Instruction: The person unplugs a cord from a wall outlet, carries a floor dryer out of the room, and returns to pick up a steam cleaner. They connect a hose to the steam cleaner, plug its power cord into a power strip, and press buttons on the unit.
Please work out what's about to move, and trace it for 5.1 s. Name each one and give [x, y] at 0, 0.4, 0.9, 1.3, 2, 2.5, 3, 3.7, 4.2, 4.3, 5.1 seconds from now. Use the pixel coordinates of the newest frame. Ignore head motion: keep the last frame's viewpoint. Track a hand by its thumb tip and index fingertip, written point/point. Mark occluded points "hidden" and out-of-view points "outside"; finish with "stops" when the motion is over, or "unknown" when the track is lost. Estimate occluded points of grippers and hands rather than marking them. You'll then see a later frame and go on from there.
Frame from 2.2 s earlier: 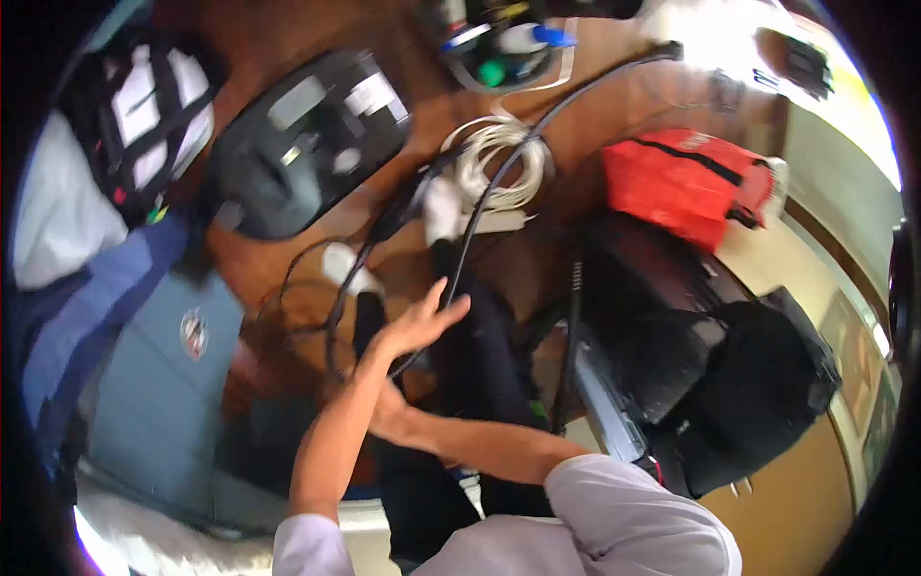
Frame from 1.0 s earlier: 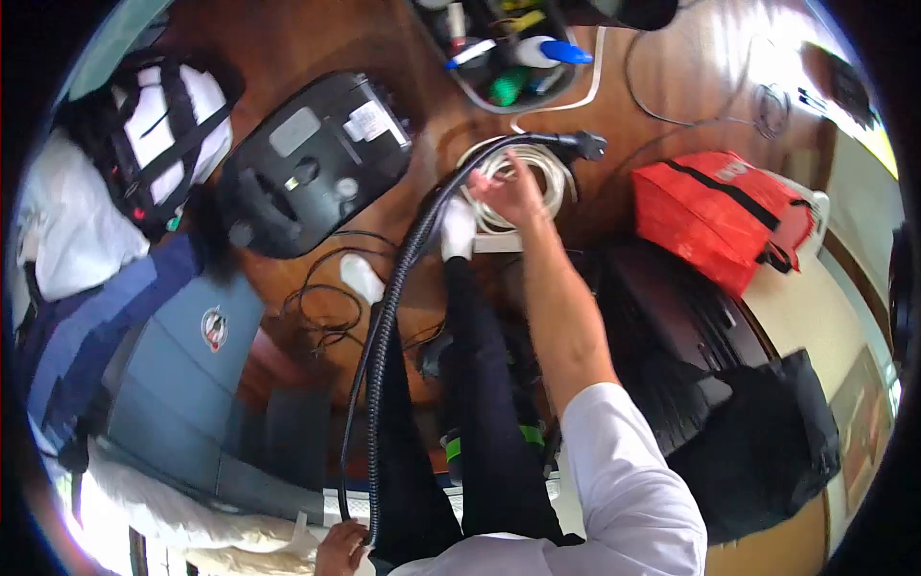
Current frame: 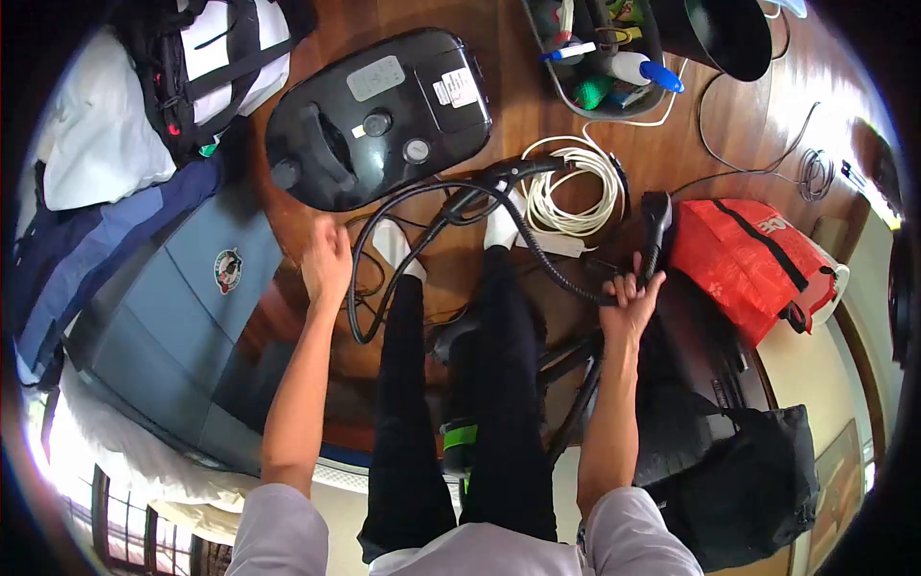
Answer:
black steam cleaner unit: [378, 120] [382, 117] [398, 100] [391, 76] [394, 69] [382, 56] stops
black ribbed steam hose with handle and connector: [432, 186] [437, 192] [449, 183] [417, 184] [420, 197] [418, 185] [402, 174] [410, 179] [413, 172] stops
left hand: [347, 230]/[333, 225] [337, 140]/[306, 132] [345, 86]/[329, 54] [361, 33]/outside [497, 149]/[512, 139] [465, 145]/[491, 134] [464, 141]/[490, 134] [456, 133]/[498, 113] [453, 132]/[499, 107] [452, 131]/[499, 108] [458, 140]/[506, 115]
right hand: [659, 269]/[638, 252] [647, 328]/[629, 303] [586, 287]/[575, 277] [512, 247]/[518, 245] [516, 254]/[513, 256] [493, 223]/[492, 220] [513, 181]/[487, 201] [496, 154]/[483, 161] [500, 146]/[492, 157] [497, 147]/[490, 155] [490, 136]/[486, 148]

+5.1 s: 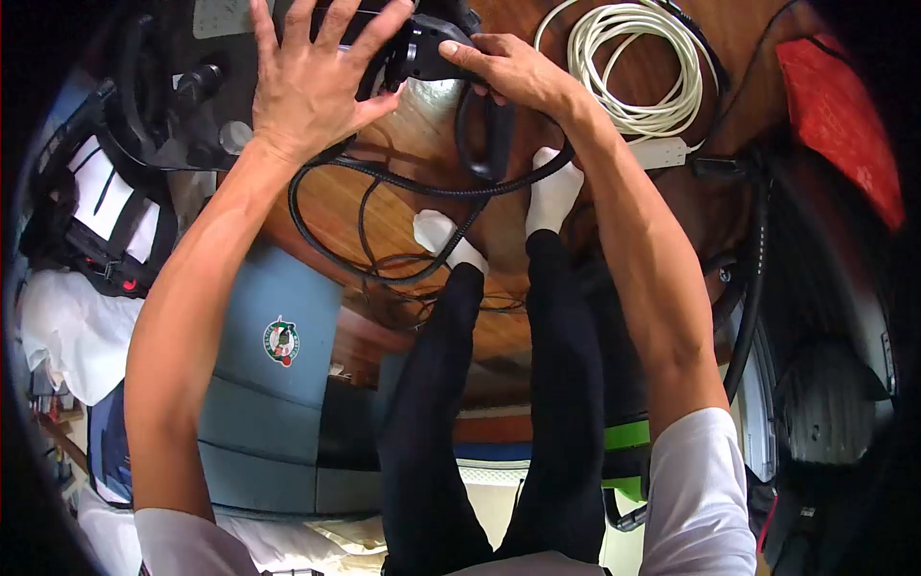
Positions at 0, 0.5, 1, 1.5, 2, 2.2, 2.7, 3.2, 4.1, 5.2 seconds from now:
black ribbed steam hose with handle and connector: [360, 167] [347, 170] [388, 189] [327, 273] [327, 273] [327, 273] [327, 273] [327, 273] [365, 210] [363, 178]
left hand: [385, 85]/outside [388, 85]/outside [386, 70]/outside [388, 85]/[398, 9] [384, 86]/[394, 17] [384, 81]/[395, 14] [374, 95]/[389, 18] [376, 93]/[378, 29] [418, 67]/[454, 5] [408, 91]/outside
right hand: [441, 48]/[463, 67] [471, 22]/[475, 49] [469, 14]/[490, 36] unknown

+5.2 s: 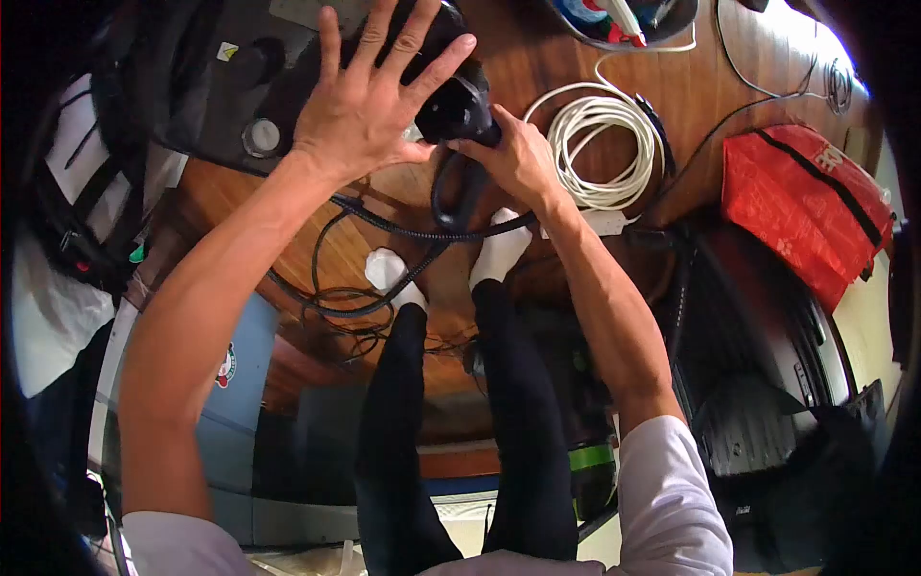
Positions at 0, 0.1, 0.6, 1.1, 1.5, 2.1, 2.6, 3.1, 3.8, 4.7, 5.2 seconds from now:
black ribbed steam hose with handle and connector: [360, 212] [360, 209] [361, 212] [361, 210] [370, 226] [258, 240] stops
left hand: [440, 148]/[472, 37] [440, 152]/[475, 53] [434, 145]/[470, 89] [438, 139]/[468, 88] [435, 138]/[480, 84] [359, 465]/[349, 454] [326, 557]/[318, 536] [315, 525]/[315, 517] [323, 566]/[323, 554] [355, 549]/[352, 536] [365, 356]/[356, 343]
right hand: [456, 138]/[485, 111] [461, 141]/[485, 112] [464, 141]/[484, 117] [472, 144]/[487, 115] [489, 117]/[501, 118] unknown

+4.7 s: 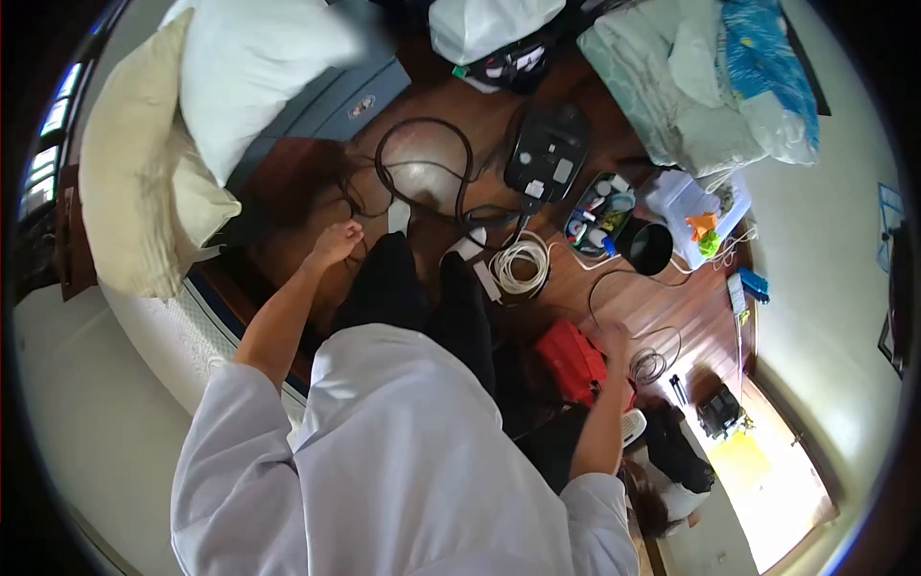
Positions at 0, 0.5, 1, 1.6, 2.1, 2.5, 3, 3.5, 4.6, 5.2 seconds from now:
black ribbed steam hose with handle and connector: [455, 130] [455, 130] [469, 151] [459, 135] [428, 147] [448, 172] [431, 185] [402, 194] [430, 205] [430, 205]
black power cord with plug: hidden hidden hidden hidden hidden hidden hidden hidden [468, 302] [474, 276]
left hand: [361, 230]/[358, 227] [410, 207]/[410, 200] [428, 237]/[428, 230] [392, 252]/[380, 248] [352, 251]/[351, 244] [412, 175]/[406, 169] [417, 133]/[415, 111] [409, 125]/[403, 105] [479, 276]/[484, 277] [479, 262]/[477, 269]
right hand: [603, 323]/[606, 317] [500, 234]/[512, 234] [472, 226]/[474, 232] [451, 216]/[428, 231] [410, 195]/[415, 195] [400, 189]/[414, 179] [456, 284]/[455, 286] [548, 282]/[552, 286] [474, 301]/[472, 303] [477, 279]/[476, 280]

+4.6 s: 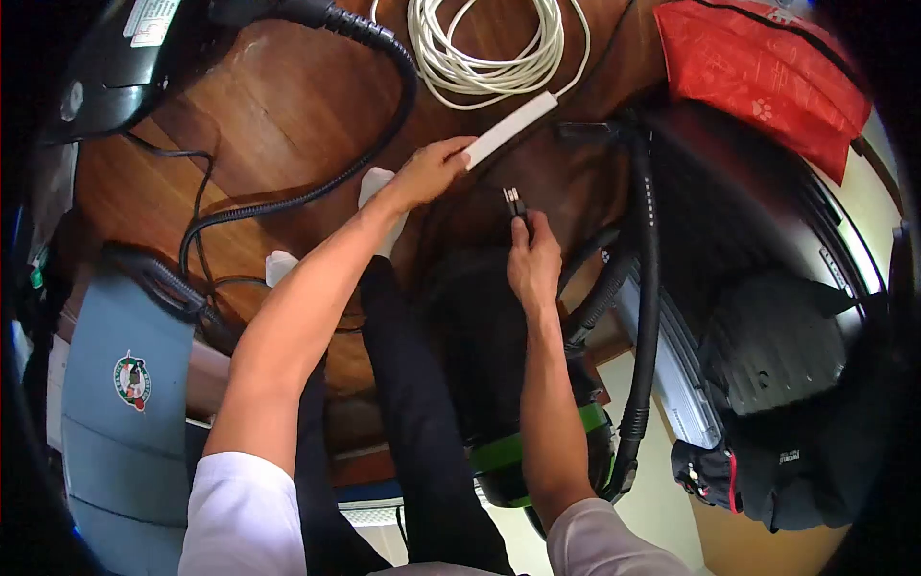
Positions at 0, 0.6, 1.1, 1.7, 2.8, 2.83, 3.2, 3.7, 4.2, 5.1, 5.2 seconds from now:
white power strip: [507, 130] [474, 133] [474, 135] [475, 138] [472, 137] [473, 136] [488, 130] stops
black power cord with plug: [515, 206] [456, 167] [452, 174] [453, 182] [442, 173] [444, 177] [469, 170] [478, 174] [486, 177] stops
left hand: [462, 152]/[471, 134] [424, 137]/[443, 141] [426, 142]/[443, 144] [430, 152]/[446, 148] [427, 154]/[438, 156] [427, 154]/[438, 154] [319, 158]/[318, 152] unknown
right hand: [520, 215]/[522, 211] [464, 177]/[467, 172] [462, 179]/[466, 186] [459, 186]/[455, 191] [446, 166]/[438, 168] [450, 170]/[439, 170] [460, 145]/[476, 153] unknown

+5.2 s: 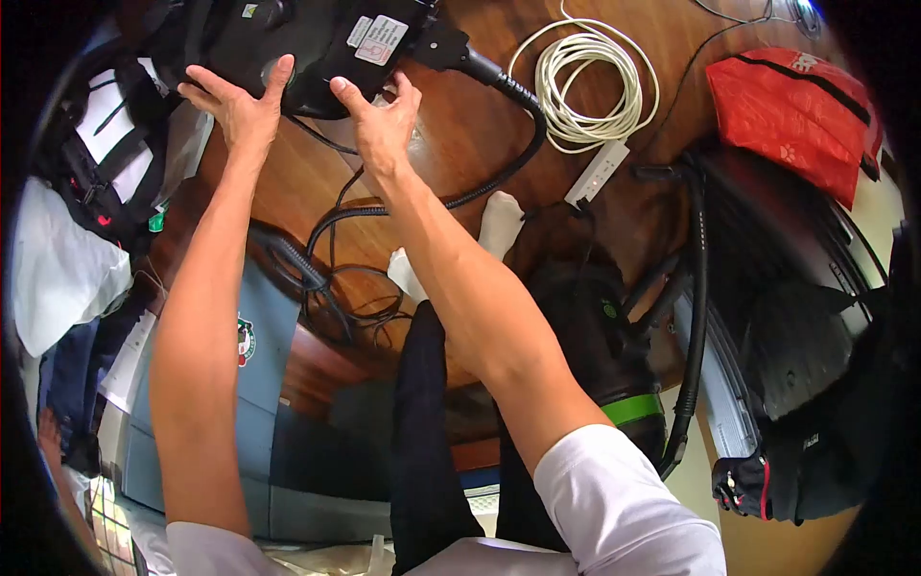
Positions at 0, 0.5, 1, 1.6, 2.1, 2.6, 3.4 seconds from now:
black ribbed steam hose with handle and connector: [446, 204] [446, 204] [446, 204] [446, 204] [446, 204] [422, 206] [277, 241]
right hand: [336, 80]/[400, 70] [334, 81]/[395, 73] [335, 82]/[388, 70] [374, 48]/outside [367, 51]/outside [442, 245]/[451, 238] [414, 398]/[425, 376]

